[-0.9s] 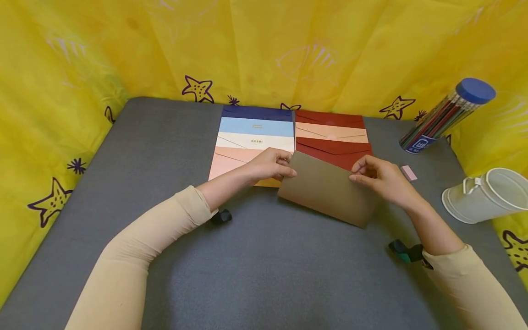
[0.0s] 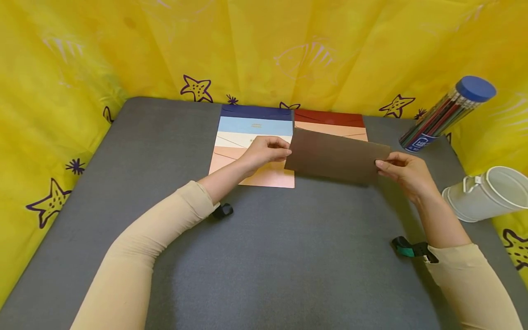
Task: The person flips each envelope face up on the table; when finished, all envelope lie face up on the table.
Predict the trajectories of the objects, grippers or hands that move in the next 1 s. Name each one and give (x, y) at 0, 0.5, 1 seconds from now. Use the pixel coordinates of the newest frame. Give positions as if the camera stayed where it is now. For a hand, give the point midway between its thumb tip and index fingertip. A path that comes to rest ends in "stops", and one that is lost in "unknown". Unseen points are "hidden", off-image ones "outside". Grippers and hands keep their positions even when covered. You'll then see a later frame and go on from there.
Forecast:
left hand: (288, 151) (295, 146) (296, 157)

